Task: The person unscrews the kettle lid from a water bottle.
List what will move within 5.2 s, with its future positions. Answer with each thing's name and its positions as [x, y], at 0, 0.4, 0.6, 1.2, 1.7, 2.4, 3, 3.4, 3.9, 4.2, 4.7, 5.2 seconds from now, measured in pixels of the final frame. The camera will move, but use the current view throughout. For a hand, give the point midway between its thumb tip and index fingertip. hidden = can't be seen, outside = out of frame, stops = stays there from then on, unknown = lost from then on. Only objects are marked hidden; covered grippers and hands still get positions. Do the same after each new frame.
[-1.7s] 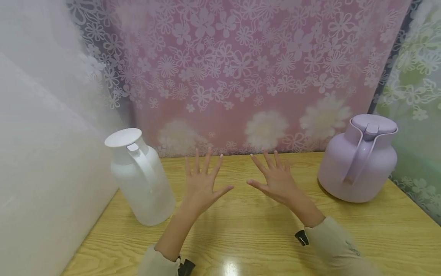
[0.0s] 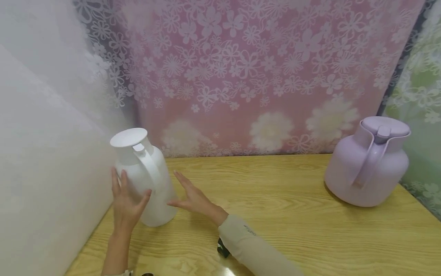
white thermos jug: [147, 182] [146, 183] [147, 183] [146, 183] [149, 181] [168, 179] [187, 179] [197, 179] [206, 181] [210, 183] [217, 183] [217, 184]
white thermos lid: [130, 138] [129, 138] [129, 138] [130, 138] [135, 135] [155, 132] [176, 130] [189, 131] [200, 132] [205, 133] [213, 135] [213, 136]
left hand: [142, 181] [142, 184] [142, 183] [141, 182] [145, 180] [162, 179] [180, 178] [191, 179] [199, 179] [203, 180] [207, 179] [208, 180]
right hand: [177, 186] [170, 186] [171, 186] [170, 186] [175, 185] [192, 186] [210, 188] [219, 190] [226, 194] [230, 195] [234, 197] [234, 198]

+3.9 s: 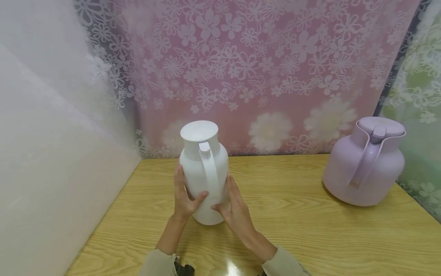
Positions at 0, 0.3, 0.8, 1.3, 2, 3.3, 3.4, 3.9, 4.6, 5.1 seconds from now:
white thermos jug: [205, 179] [209, 181] [216, 182] stops
white thermos lid: [199, 132] [204, 133] [212, 135] [212, 136] stops
left hand: [198, 178] [202, 178] [207, 178] [207, 179] [207, 179] [200, 175] [198, 175] [190, 156] [235, 141] [234, 143]
right hand: [225, 192] [228, 194] [233, 196] [232, 197] [232, 196] [218, 177] [215, 178] stops

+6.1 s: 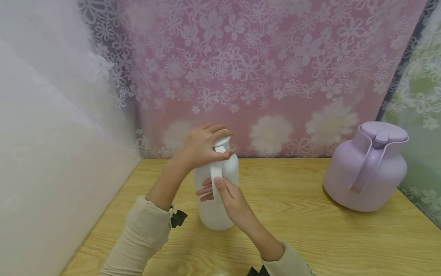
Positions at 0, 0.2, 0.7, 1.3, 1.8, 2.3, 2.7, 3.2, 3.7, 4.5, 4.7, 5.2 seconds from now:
left hand: [238, 142] [240, 141] [243, 134] [242, 136] [234, 141] [237, 135] [235, 132] [232, 142] [235, 139] [236, 134] [236, 133] [226, 141]

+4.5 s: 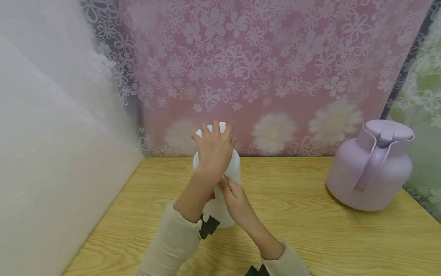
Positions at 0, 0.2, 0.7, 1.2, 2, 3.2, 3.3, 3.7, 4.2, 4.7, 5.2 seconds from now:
left hand: [238, 134] [238, 132] [227, 140] [234, 139] [230, 137] [235, 137] [235, 136] [231, 137] [223, 140] [231, 137] [226, 132]

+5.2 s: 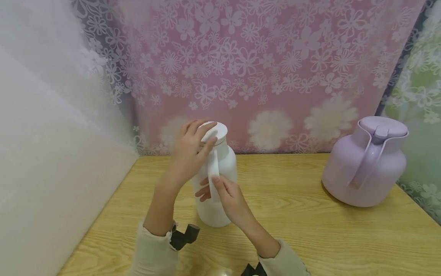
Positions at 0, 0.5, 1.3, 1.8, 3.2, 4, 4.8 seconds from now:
white thermos lid: [210, 132] [210, 133] [211, 133] [211, 132] [208, 131] [201, 126] [183, 128]
left hand: [221, 131] [214, 135] [225, 135] [225, 134] [212, 129] [204, 122] [185, 122]

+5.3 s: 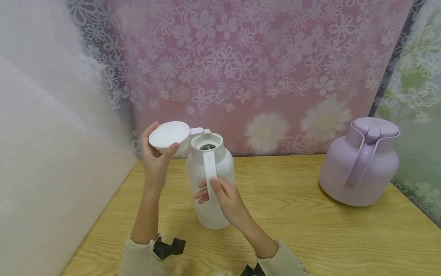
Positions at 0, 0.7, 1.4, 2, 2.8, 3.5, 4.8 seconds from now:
white thermos lid: [170, 138] [158, 155] [154, 173] [159, 181] [157, 185] [161, 187] [174, 200]
left hand: [172, 133] [160, 152] [159, 171] [164, 177] [161, 176] [171, 182] [183, 198]

